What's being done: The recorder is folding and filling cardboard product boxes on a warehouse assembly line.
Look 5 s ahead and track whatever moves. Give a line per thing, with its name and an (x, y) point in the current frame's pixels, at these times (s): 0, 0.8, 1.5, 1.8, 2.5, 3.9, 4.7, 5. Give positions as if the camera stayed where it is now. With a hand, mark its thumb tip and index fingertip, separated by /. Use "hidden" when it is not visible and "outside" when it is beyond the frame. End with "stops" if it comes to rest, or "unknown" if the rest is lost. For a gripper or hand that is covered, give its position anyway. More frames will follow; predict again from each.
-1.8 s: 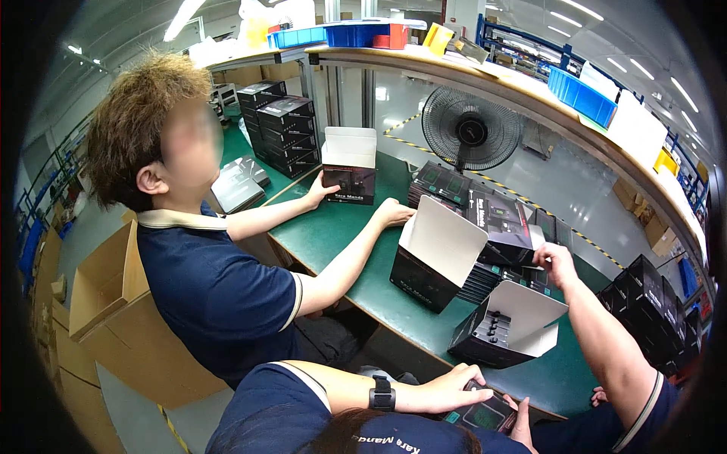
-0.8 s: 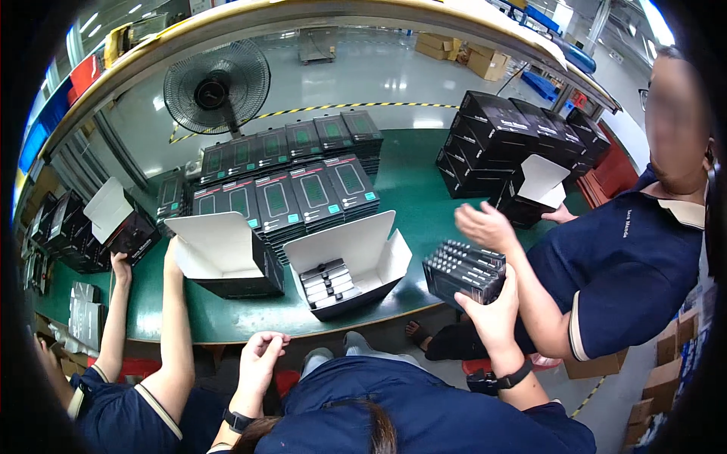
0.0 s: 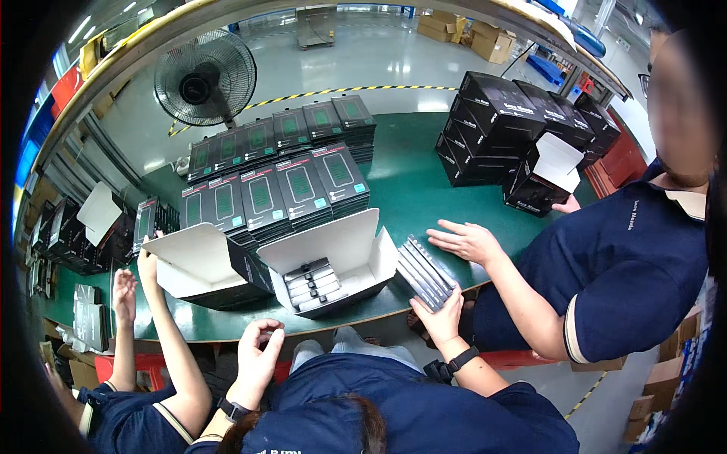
stack of slim black product packs: (426, 274) (360, 283) (349, 261) (348, 253) (408, 288) (399, 329) (431, 350) (371, 304)
black Kara Manda carton with white lining: (329, 278) (334, 275) (342, 274) (340, 271) (323, 285) (345, 274) (348, 289) (333, 292)
left hand: (281, 335)/(277, 325) (334, 311)/(305, 267) (335, 314)/(314, 266) (328, 314)/(310, 264) (298, 330)/(271, 280) (323, 313)/(350, 298) (323, 340)/(345, 310) (321, 314)/(279, 285)
right hand: (414, 304)/(452, 281) (402, 307)/(366, 260) (374, 272)/(336, 232) (380, 268)/(340, 222) (456, 314)/(421, 234) (429, 327)/(402, 310) (460, 358)/(430, 317) (426, 320)/(376, 277)

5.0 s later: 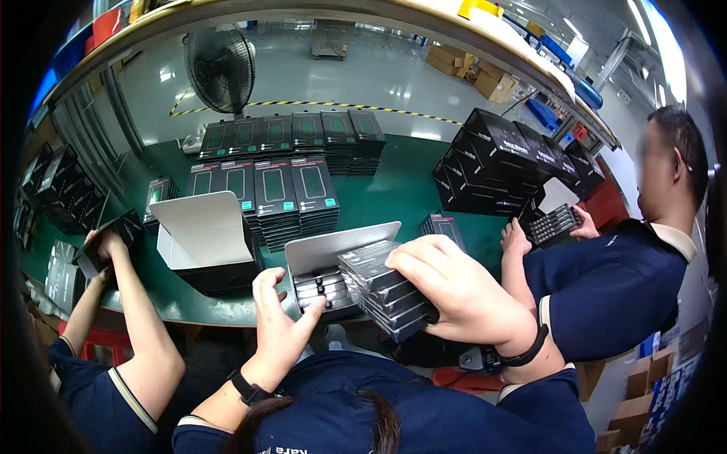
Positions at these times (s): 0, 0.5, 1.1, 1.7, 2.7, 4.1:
stack of slim black product packs: (384, 289) (363, 271) (376, 268) (370, 278) (365, 275) (359, 240)
black Kara Manda carton with white lining: (335, 284) (350, 280) (354, 280) (353, 280) (352, 280) (333, 263)
left hand: (319, 304)/(283, 271) (330, 301)/(313, 265) (322, 294)/(317, 255) (316, 289)/(313, 255) (318, 282)/(316, 256) (293, 278)/(289, 260)
right hand: (427, 310)/(395, 263) (385, 280)/(353, 246) (403, 292)/(387, 239) (381, 309)/(393, 251) (359, 291)/(376, 248) (407, 232)/(378, 230)

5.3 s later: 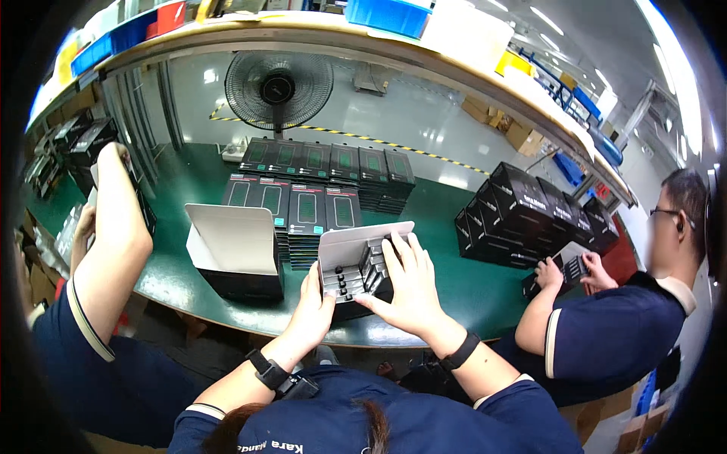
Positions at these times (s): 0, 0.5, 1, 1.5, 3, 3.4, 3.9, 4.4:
stack of slim black product packs: (374, 267) (388, 265) (387, 273) (384, 274) (382, 282) (397, 281) (389, 294) (389, 294)
black Kara Manda carton with white lining: (358, 281) (373, 279) (377, 282) (375, 279) (365, 288) stops
left hand: (332, 293)/(317, 259) (347, 297)/(327, 262) (345, 301)/(324, 267) (348, 302)/(327, 262) (380, 341)/(397, 307) (387, 310)/(393, 276) (381, 321)/(384, 286) (368, 313)/(380, 288)
right hand: (365, 297)/(388, 243) (386, 261)/(424, 222) (395, 283)/(411, 248) (383, 282)/(391, 253) (375, 312)/(393, 272) (386, 316)/(401, 279) (383, 324)/(394, 287) (398, 317)/(395, 289)

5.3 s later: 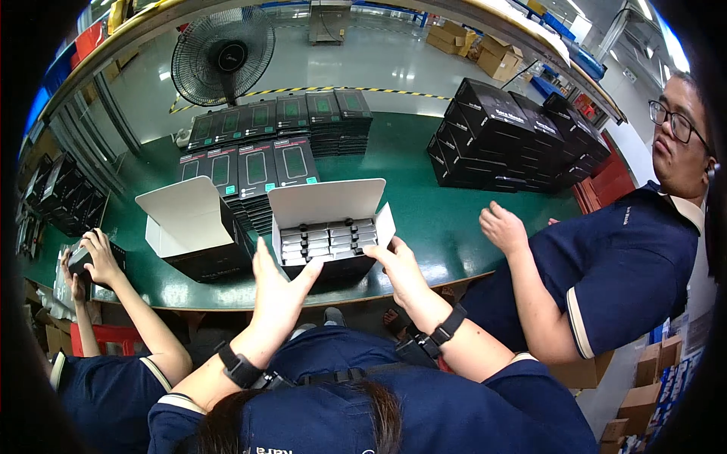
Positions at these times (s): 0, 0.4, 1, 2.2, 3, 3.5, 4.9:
stack of slim black product packs: (351, 237) (352, 234) (346, 237) (302, 271) hidden hidden hidden
black Kara Manda carton with white lining: (329, 247) (330, 244) (322, 242) (292, 278) (290, 287) (290, 280) (286, 273)
left hand: (315, 263)/(266, 234) (335, 250)/(283, 248) (333, 249)/(284, 249) (252, 279)/(242, 254) (274, 268)/(272, 255) (283, 294)/(282, 242) (264, 300)/(272, 258)
right hand: (365, 250)/(382, 232) (364, 240)/(365, 230) (357, 246)/(359, 232) (315, 271)/(334, 233) (326, 288)/(316, 258) (329, 280)/(322, 244) (312, 302)/(308, 260)

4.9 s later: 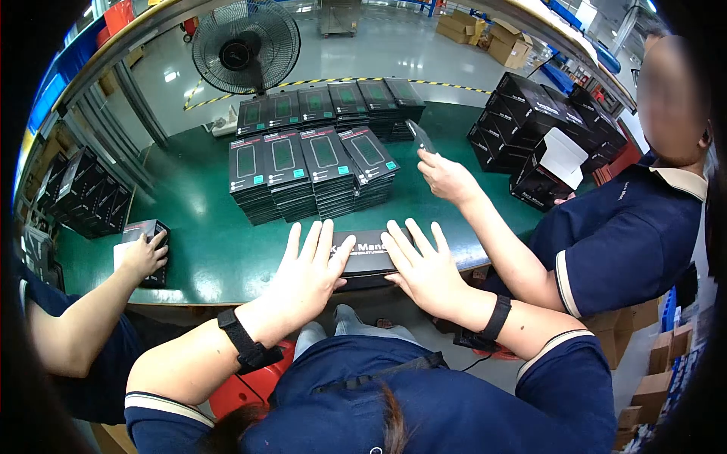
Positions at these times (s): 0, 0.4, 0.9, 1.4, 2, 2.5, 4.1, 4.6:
black Kara Manda carton with white lining: (361, 254) (360, 244) (357, 251) (347, 285) (406, 247) (391, 239) (68, 170) (68, 170)
stack of flat black carton blanks: hidden hidden (204, 232) (204, 232) (204, 232) (204, 232) (206, 235) (174, 223)
left hand: (339, 283)/(350, 240) (347, 288)/(350, 243) (327, 314)/(326, 282) (224, 340)/(229, 335) (271, 321)/(274, 315) (280, 284)/(279, 276) (97, 208)/(100, 205) (142, 235)/(139, 221)
right hand: (390, 281)/(387, 239) (367, 274)/(375, 219) (377, 274)/(373, 218) (353, 299)/(370, 247) (428, 242)/(434, 218) (427, 269)/(420, 214) (248, 253)/(259, 233) (208, 236)/(216, 212)

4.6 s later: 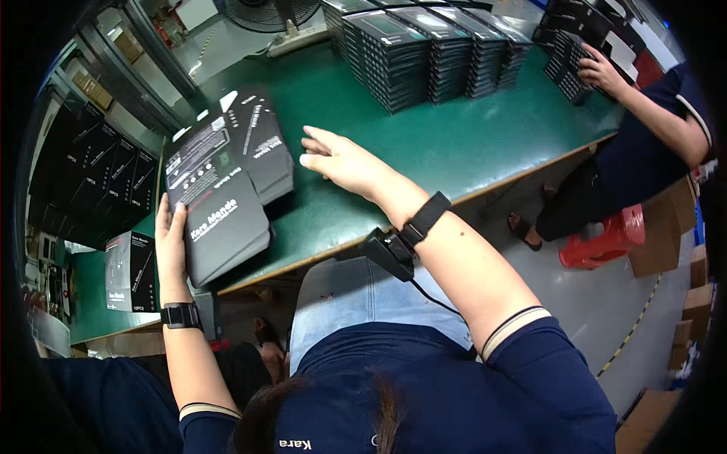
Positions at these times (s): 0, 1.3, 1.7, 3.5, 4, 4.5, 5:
stack of flat black carton blanks: (225, 182) (227, 159) (234, 150) stops
left hand: (179, 205)/(170, 193) (184, 202)/(189, 191) (149, 191)/(145, 185) (117, 311)/(115, 314) (113, 318)/(112, 318) (157, 343)/(153, 341) (208, 335)/(222, 329)
right hand: (304, 160)/(304, 130) (481, 349)/(481, 345) (595, 282)/(594, 291) (593, 95)/(590, 80) (503, 142)/(504, 132) (589, 255)/(592, 250) (597, 248)/(593, 242)

